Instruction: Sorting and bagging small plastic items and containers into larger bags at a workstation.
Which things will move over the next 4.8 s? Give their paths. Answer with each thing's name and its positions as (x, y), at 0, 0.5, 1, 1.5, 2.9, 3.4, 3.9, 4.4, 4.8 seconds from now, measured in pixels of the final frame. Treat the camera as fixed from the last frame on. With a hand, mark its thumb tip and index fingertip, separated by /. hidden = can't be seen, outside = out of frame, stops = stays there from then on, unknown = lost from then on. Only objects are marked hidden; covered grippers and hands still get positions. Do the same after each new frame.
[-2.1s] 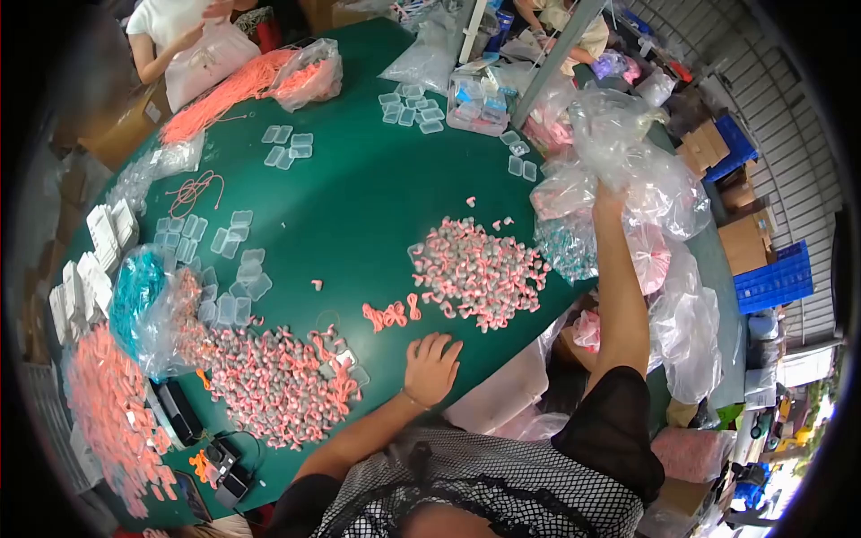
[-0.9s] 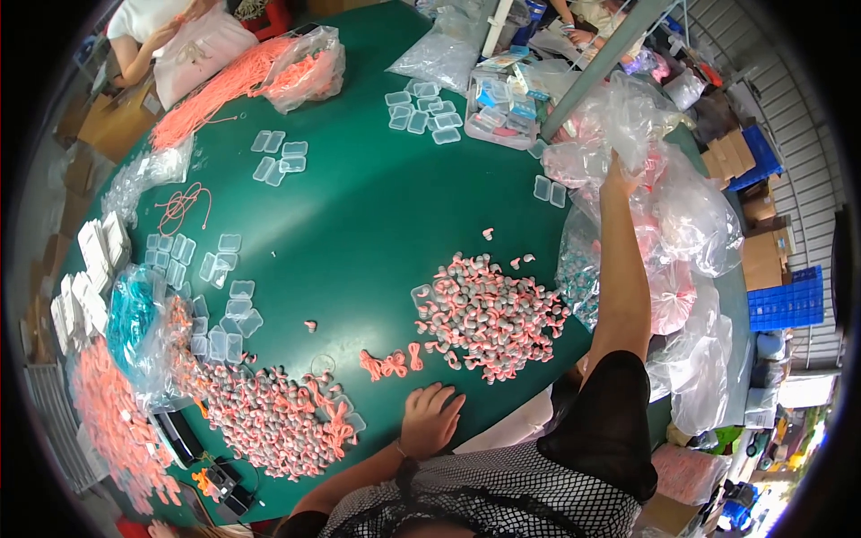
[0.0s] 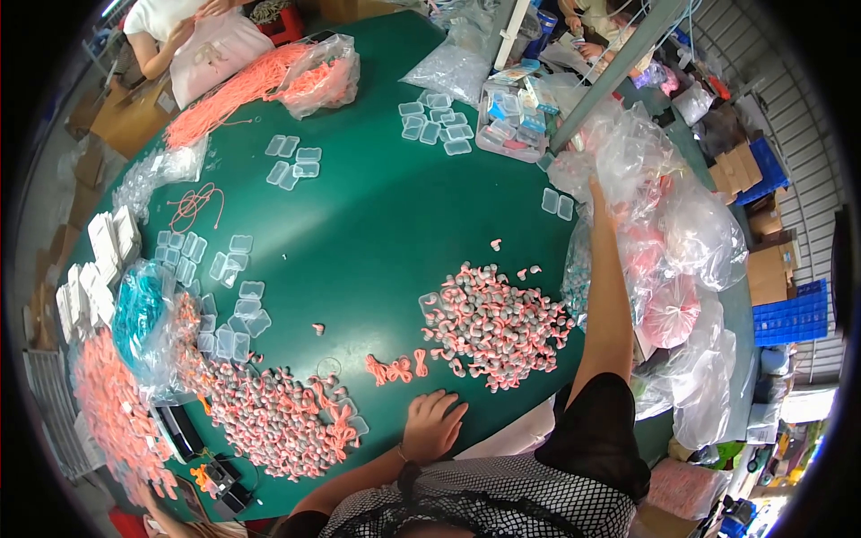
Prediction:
small clear earplug case: hidden hidden hidden hidden (253, 518) outside outside outside outside
crumpled clear plastic bag: (630, 159) (626, 201) (620, 221) stops
right hand: (591, 181)/(619, 185) (595, 220)/(594, 227) (521, 174)/(521, 164) (514, 135)/(517, 125) (264, 528)/(247, 509) outside outside outside outside

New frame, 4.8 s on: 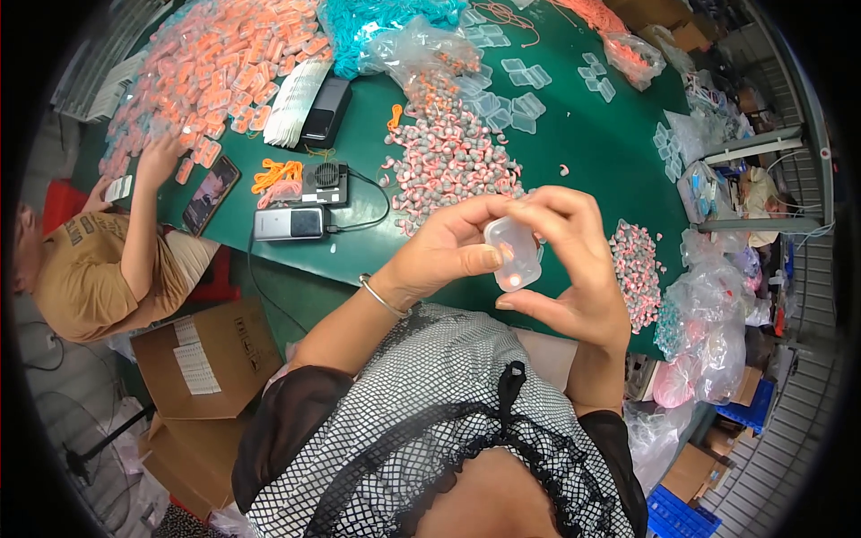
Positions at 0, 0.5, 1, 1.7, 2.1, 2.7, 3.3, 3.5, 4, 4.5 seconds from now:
small clear earplug case: (513, 253) (516, 273) (512, 286) (504, 282) (509, 258) (501, 291) (495, 345) (522, 324) (542, 247) (529, 225)
left hand: (502, 254)/(523, 212) (515, 282)/(532, 245) (508, 290)/(528, 263) (490, 262)/(519, 273) (509, 283)/(513, 225) (500, 301)/(511, 281) (484, 345)/(500, 337) (513, 321)/(526, 307) (538, 268)/(551, 226) (528, 247)/(522, 203)
right hand: (508, 293)/(528, 206) (506, 303)/(521, 241) (498, 314)/(521, 257) (494, 318)/(506, 253) (505, 278)/(514, 253) (500, 325)/(502, 270) (490, 361)/(498, 322) (516, 347)/(527, 304) (577, 257)/(586, 236) (546, 246)/(553, 239)

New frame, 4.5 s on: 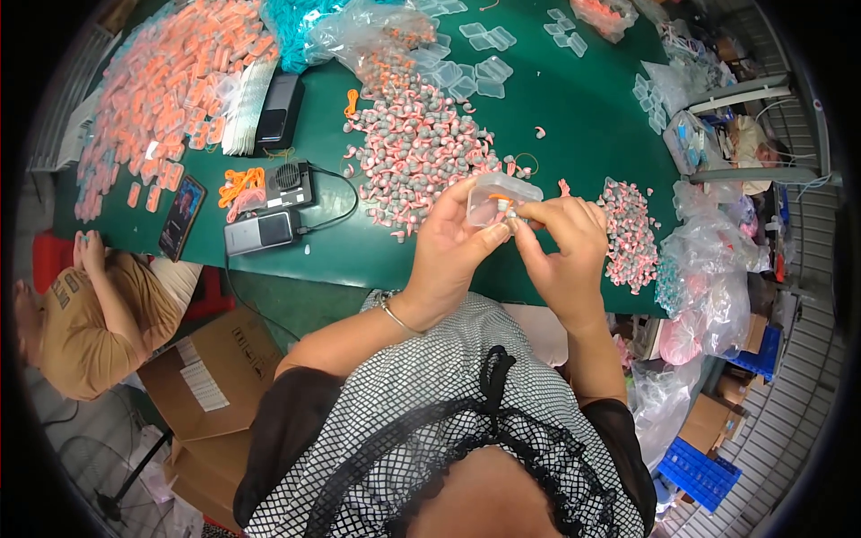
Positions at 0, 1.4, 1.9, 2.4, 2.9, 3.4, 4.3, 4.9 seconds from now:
small clear earplug case: (500, 202) (480, 202) (497, 204) (508, 227) (552, 217) (652, 147) hidden hidden
left hand: (501, 226)/(491, 177) (482, 219)/(471, 176) (497, 224)/(483, 173) (502, 231)/(502, 195) (547, 218)/(545, 211) (520, 218)/(522, 217) (528, 235)/(531, 227) (447, 257)/(430, 259)
right hand: (523, 222)/(529, 214) (513, 225)/(520, 216) (531, 231)/(539, 211) (525, 243)/(536, 216) (560, 229)/(558, 211) (655, 152)/(654, 150) (544, 209)/(541, 204) (521, 236)/(518, 223)

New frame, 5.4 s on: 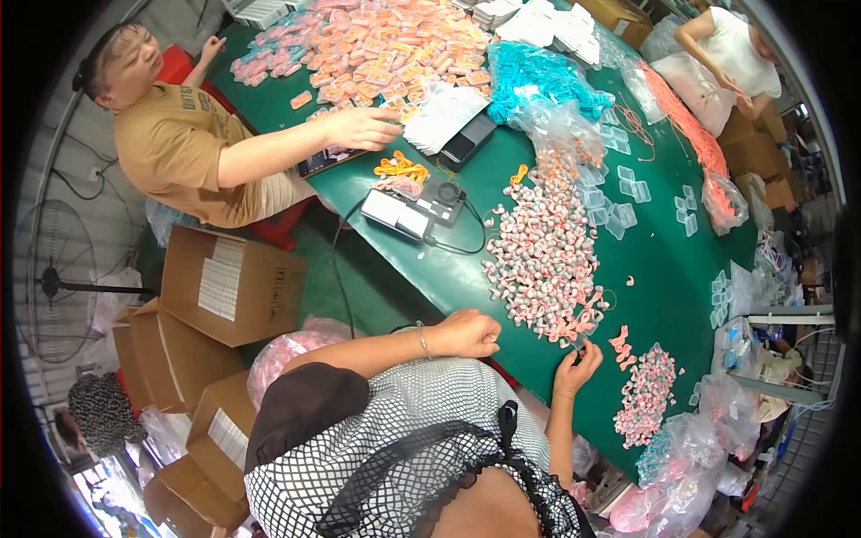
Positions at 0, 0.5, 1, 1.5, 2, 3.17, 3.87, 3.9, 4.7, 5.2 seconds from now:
bag of teal cords: (541, 81) (541, 81) (541, 81) (541, 81) (541, 81) (541, 81) (562, 91) (557, 87) (544, 84) (545, 82)
left hand: (493, 350)/(478, 340) (476, 353)/(461, 343) (475, 370)/(463, 362) (459, 352)/(457, 345) (457, 333)/(457, 328) (522, 141)/(527, 128) (524, 90)/(528, 79) (525, 88)/(529, 80) (527, 103)/(524, 90) (527, 106)/(525, 95)
right hand: (576, 354)/(585, 340) (582, 354)/(590, 340) (588, 350)/(591, 338) (582, 351)/(590, 339) (581, 367)/(592, 356) stops

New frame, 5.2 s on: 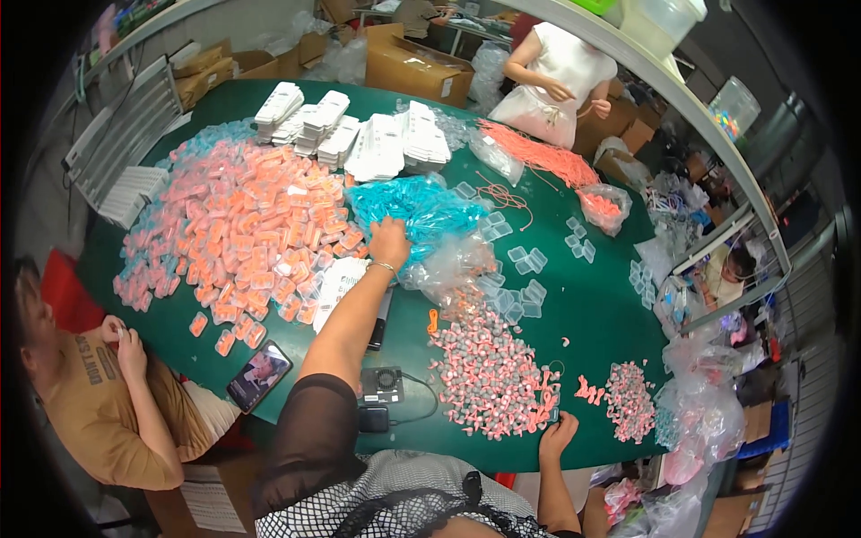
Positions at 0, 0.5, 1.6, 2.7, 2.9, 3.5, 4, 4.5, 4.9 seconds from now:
bag of teal cords: (414, 213) (415, 213) (409, 211) (418, 212) (415, 213) (396, 174) (436, 139) (566, 256) (578, 422)
left hand: (407, 244)/(401, 234) (408, 245)/(404, 231) (408, 238)/(409, 233) (417, 246)/(401, 226) (418, 241)/(403, 226) (379, 146)/(371, 147) (410, 100)/(405, 95) (562, 204)/(546, 191) (597, 422)/(583, 413)
right hand: (559, 426)/(563, 414) (560, 424)/(565, 413) (563, 424)/(570, 411) (557, 424)/(565, 410) (555, 423)/(563, 409) (544, 421)/(554, 408) (543, 420)/(553, 406) (551, 421)/(561, 406) (598, 404)/(577, 381)

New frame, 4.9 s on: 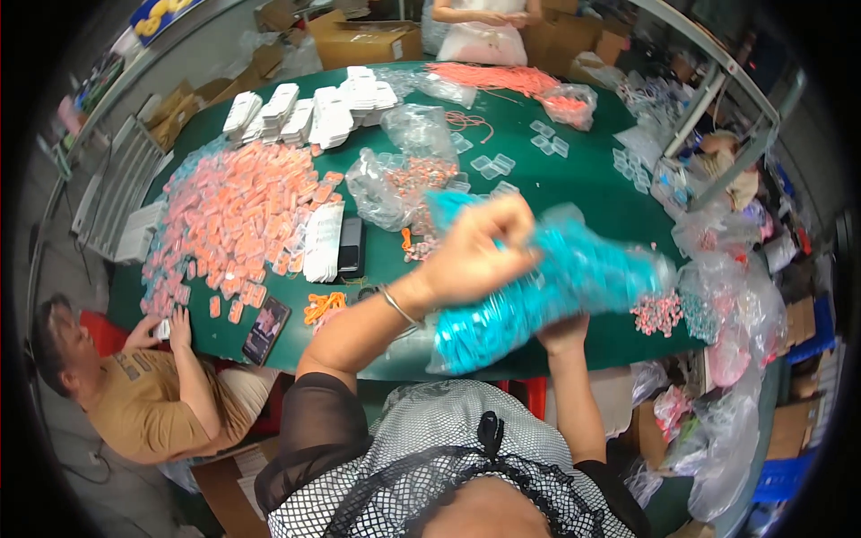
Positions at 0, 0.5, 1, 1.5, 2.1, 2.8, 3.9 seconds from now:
bag of teal cords: (538, 282) (500, 256) (376, 107) (317, 112) (335, 136) (342, 157) (394, 157)
clear bag of orange earplugs: (422, 151) (422, 151) (422, 151) (422, 151) (420, 162) (448, 129) (590, 199)
clear bag of pink-grey earplugs: (378, 190) (378, 190) (378, 190) (376, 194) (403, 187) (468, 68) (540, 208)
left hand: (536, 262)/(506, 247) (485, 246)/(463, 246) (344, 82)/(330, 87) (316, 88)/(307, 90) (319, 116)/(314, 119) (370, 140)/(362, 138) (517, 174)/(512, 150)
right hand: (588, 280)/(557, 260) (575, 253)/(545, 225) (445, 118)/(410, 120) (404, 224)/(399, 195) (431, 152)/(429, 152) (531, 49)/(511, 43) (612, 184)/(608, 170)

